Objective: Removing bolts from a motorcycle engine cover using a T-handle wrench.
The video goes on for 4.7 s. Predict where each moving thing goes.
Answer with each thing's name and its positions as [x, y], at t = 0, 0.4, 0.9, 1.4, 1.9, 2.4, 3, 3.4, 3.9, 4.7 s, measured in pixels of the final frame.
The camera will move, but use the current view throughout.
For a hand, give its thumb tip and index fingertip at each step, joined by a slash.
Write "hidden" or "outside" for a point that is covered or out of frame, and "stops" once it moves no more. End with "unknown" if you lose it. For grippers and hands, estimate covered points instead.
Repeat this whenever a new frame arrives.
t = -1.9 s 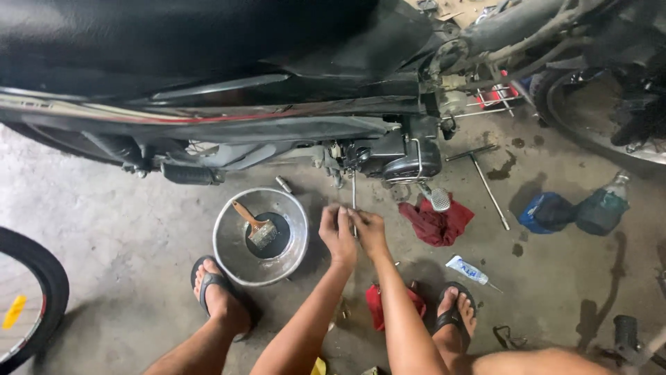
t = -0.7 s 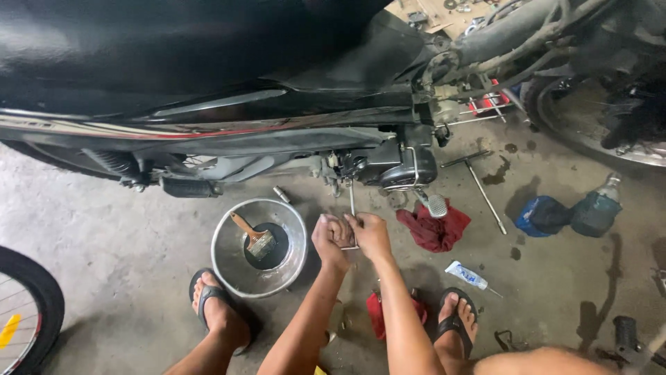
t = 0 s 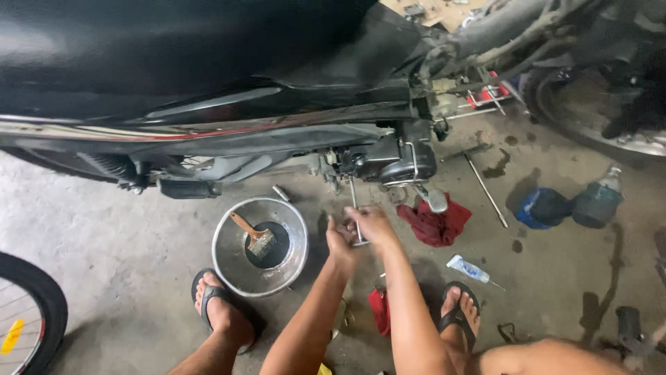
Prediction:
left hand: [330, 216]/[345, 221] [352, 216]/[356, 220] [334, 204]/[336, 212] [325, 215]/[340, 225] [330, 207]/[332, 210] [340, 214]/[349, 234] [335, 210]/[342, 217] [332, 212]/[344, 219] [351, 212]/[344, 211] [421, 232]/[407, 231]

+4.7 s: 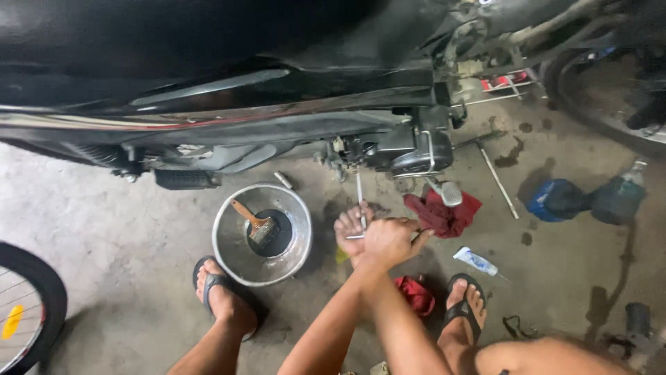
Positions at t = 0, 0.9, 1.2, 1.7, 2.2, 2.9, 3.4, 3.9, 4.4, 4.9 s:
left hand: [429, 236]/[414, 233] [402, 225]/[403, 227] [353, 212]/[356, 213] [351, 215]/[362, 219] [336, 205]/[341, 205] [425, 233]/[418, 232] [330, 208]/[342, 215] [374, 218]/[373, 218] [349, 217]/[360, 220] [339, 203]/[345, 206]
right hand: [358, 210]/[357, 222] [367, 210]/[373, 217] [372, 198]/[366, 209] [359, 203]/[364, 217] [364, 197]/[362, 210] [373, 203]/[368, 211] [355, 211]/[362, 222] [358, 205]/[358, 210] [358, 205]/[360, 220] [371, 202]/[367, 208]

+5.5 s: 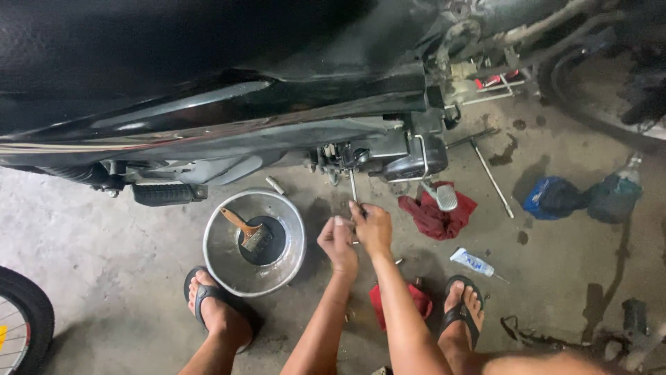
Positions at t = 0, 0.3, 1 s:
left hand: [336, 217]/[348, 228] [316, 210]/[330, 208] [343, 203]/[349, 205]

